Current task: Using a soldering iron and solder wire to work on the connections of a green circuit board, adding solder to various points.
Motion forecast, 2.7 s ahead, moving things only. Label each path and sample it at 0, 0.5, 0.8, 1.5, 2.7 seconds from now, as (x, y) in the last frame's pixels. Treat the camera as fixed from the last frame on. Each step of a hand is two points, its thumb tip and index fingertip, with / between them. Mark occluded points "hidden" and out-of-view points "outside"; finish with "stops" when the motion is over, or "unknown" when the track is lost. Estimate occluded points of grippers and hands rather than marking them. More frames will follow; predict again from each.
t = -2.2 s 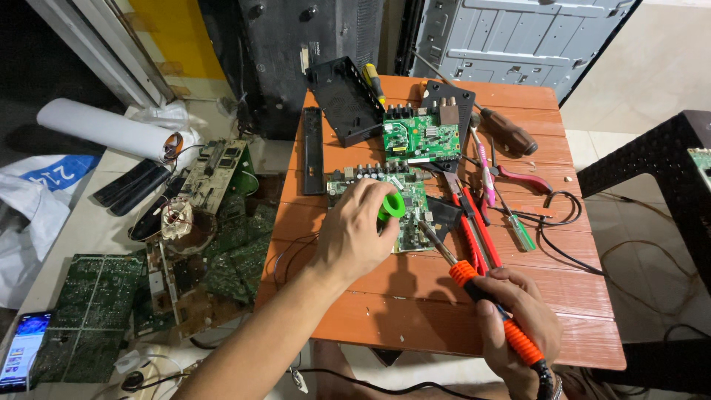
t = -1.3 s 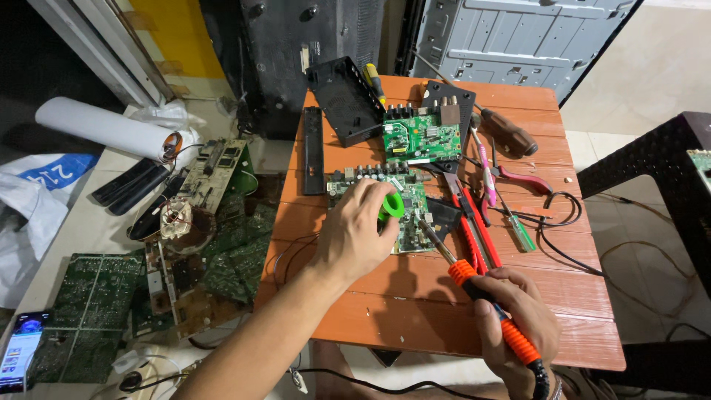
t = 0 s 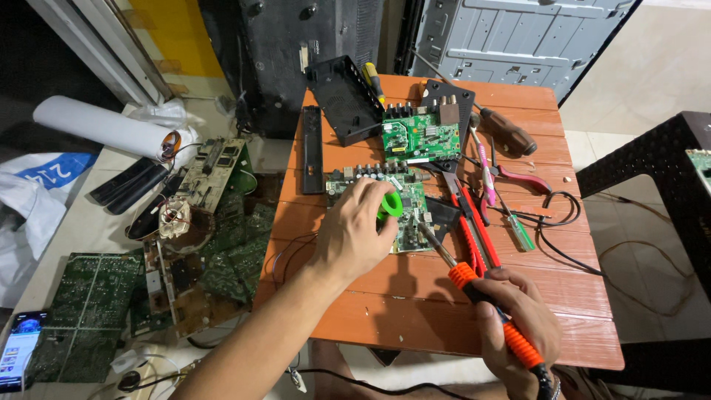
orange and black soldering iron: (465, 278) (466, 276) (464, 275) (463, 275) (500, 278)
green solder wire spool: (390, 204) (390, 204) (390, 204) (390, 204) (376, 217)
left hand: (392, 211)/(391, 197) (393, 212)/(391, 197) (392, 210)/(391, 199) (391, 212)/(391, 198) (379, 233)/(374, 214)
right hand: (486, 302)/(477, 284) (486, 302)/(477, 282) (484, 301)/(477, 282) (484, 302)/(476, 281) (526, 315)/(517, 287)

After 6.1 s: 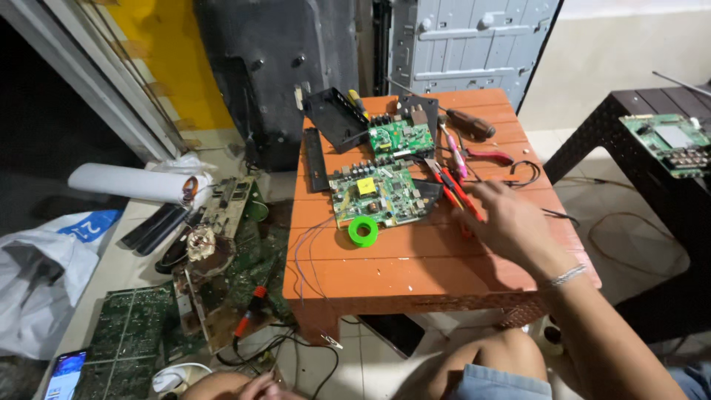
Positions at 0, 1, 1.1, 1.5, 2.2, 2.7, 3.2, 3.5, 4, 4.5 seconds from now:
red utility knife: (455, 191) (490, 168) (486, 168) (482, 166) (502, 158) (507, 161) (492, 169) (486, 154) (442, 139) (435, 150)
small bright green circuit board: (401, 136) (401, 136) (401, 136) (401, 138) (424, 86) (399, 86) (386, 89) (383, 94) (377, 99) (386, 97)
left hand: (279, 380)/(279, 370) (319, 280)/(309, 277) (314, 248)/(298, 239) (398, 136)/(376, 111) (401, 74)/(394, 93) (391, 95)/(387, 103) (389, 116)/(372, 116) (390, 120)/(372, 120) (392, 120)/(374, 124) (402, 125)/(381, 125)
right hand: (458, 216)/(464, 194) (486, 196)/(494, 162) (485, 196)/(493, 162) (485, 198)/(490, 166) (499, 190)/(517, 157) (506, 192)/(525, 154) (479, 197)/(506, 175) (479, 174)/(493, 150) (433, 148)/(436, 127) (430, 155)/(428, 135)

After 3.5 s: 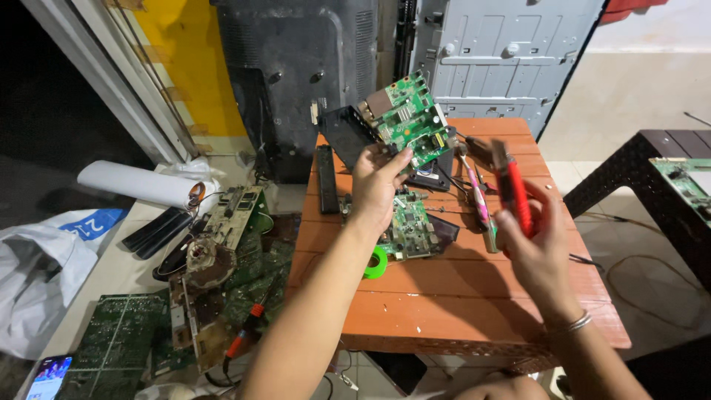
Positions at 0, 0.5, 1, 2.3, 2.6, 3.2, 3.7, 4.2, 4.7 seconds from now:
red utility knife: (512, 191) (465, 169) (457, 181) (466, 176) (471, 177) (465, 172) (464, 170) (460, 171) (458, 171)
small bright green circuit board: (408, 120) (400, 123) (410, 122) (403, 136) (405, 134) (408, 135) stops
left hand: (413, 148)/(393, 146) (415, 148)/(394, 149) (426, 154)/(402, 151) (422, 161)/(402, 154) (418, 166)/(395, 159) (428, 166)/(403, 159) (425, 171)/(400, 151) (422, 177)/(395, 152) (429, 168)/(404, 143)
right hand: (505, 213)/(522, 188) (455, 180)/(460, 158) (452, 187)/(451, 166) (459, 181)/(459, 164) (464, 180)/(463, 165) (470, 174)/(466, 158) (468, 178)/(463, 161) (461, 179)/(459, 167) (459, 178)/(457, 164)

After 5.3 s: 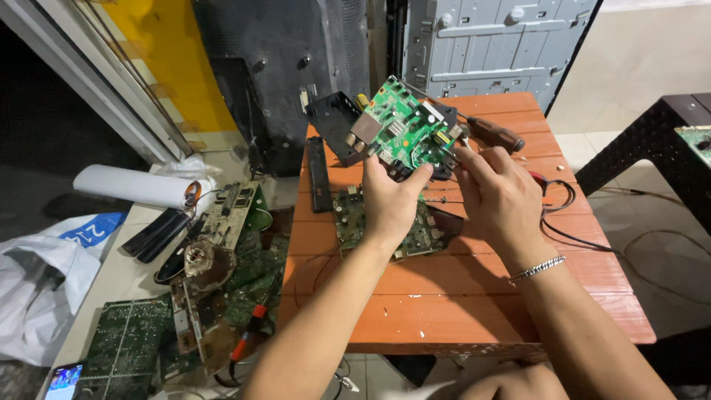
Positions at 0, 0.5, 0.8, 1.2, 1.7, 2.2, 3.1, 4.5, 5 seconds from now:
small bright green circuit board: (404, 126) (405, 126) (407, 125) (405, 127) (405, 128) (404, 128) (404, 127) (425, 170) (413, 178)
left hand: (423, 164)/(395, 140) (426, 162)/(397, 136) (428, 164)/(397, 135) (429, 166)/(396, 135) (430, 167)/(399, 138) (426, 167)/(395, 138) (425, 168)/(395, 140) (417, 176)/(394, 157) (195, 264)/(191, 270)
right hand: (461, 169)/(456, 153) (459, 169)/(454, 155) (463, 169)/(457, 155) (458, 172)/(451, 159) (462, 173)/(455, 160) (462, 174)/(454, 158) (465, 174)/(456, 160) (475, 168)/(495, 176) unknown

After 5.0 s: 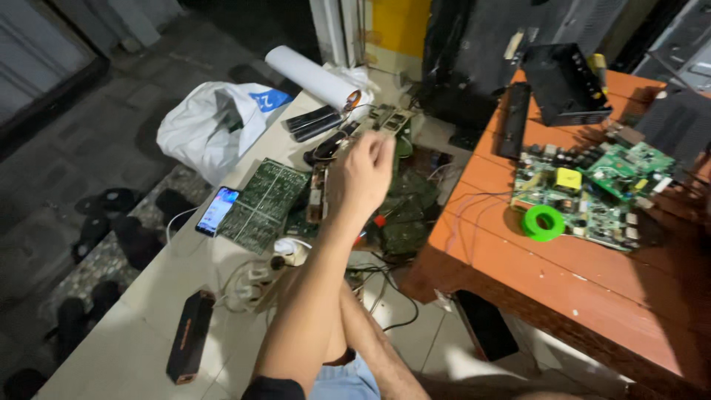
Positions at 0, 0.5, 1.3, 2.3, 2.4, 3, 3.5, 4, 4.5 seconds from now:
orange and black soldering iron: (361, 238) (379, 221) (391, 214) (701, 302) (696, 300) (673, 302) (631, 309) (377, 250) (393, 210)
green solder wire spool: (543, 223) (543, 223) (543, 223) (555, 231) (567, 257) (563, 271) stops
left hand: (399, 148)/(387, 153) (365, 236)/(365, 241) (402, 266)/(402, 263) (572, 252)/(579, 220) (586, 274)/(589, 245) (580, 289)/(584, 264) (462, 306)/(462, 296) (367, 288)/(378, 291) (377, 237)/(375, 237)

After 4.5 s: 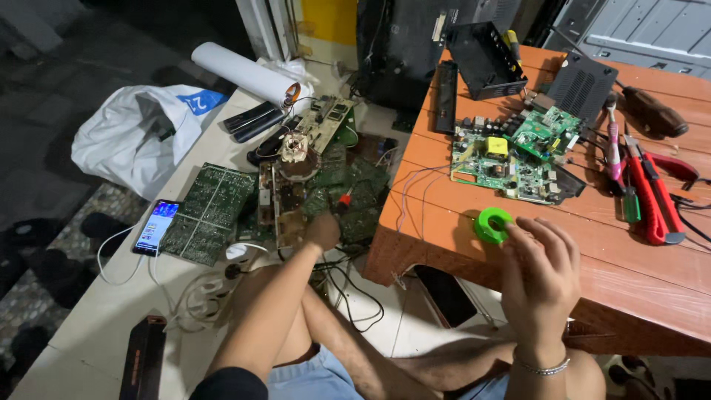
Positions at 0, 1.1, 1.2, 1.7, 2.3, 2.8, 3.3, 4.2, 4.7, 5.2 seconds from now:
red utility knife: (652, 194) (661, 191) (695, 187) (625, 168) (548, 166) (551, 156) (552, 148) (547, 142) (539, 150) (594, 154)
thin lead wires: (413, 178) (431, 171) (435, 168) (440, 165) (462, 150) (492, 135) (485, 131) (503, 132) (490, 141) (490, 141)
left hand: (332, 228)/(330, 229) (438, 195)/(431, 193) (445, 188)/(441, 183) (449, 164)/(435, 153) (479, 141)/(472, 150) (515, 111)/(507, 139) (518, 123)/(508, 130) (517, 138)/(513, 147) (506, 147)/(499, 160) (504, 146)/(499, 158)
right hand: (511, 241)/(512, 226) (671, 225)/(693, 204) (702, 221)/outside (620, 185)/(636, 159) (551, 180)/(560, 152) (558, 170)/(571, 143) (561, 164)/(574, 131) (556, 160)/(567, 122) (548, 163)/(563, 130) (529, 150)/(544, 125)

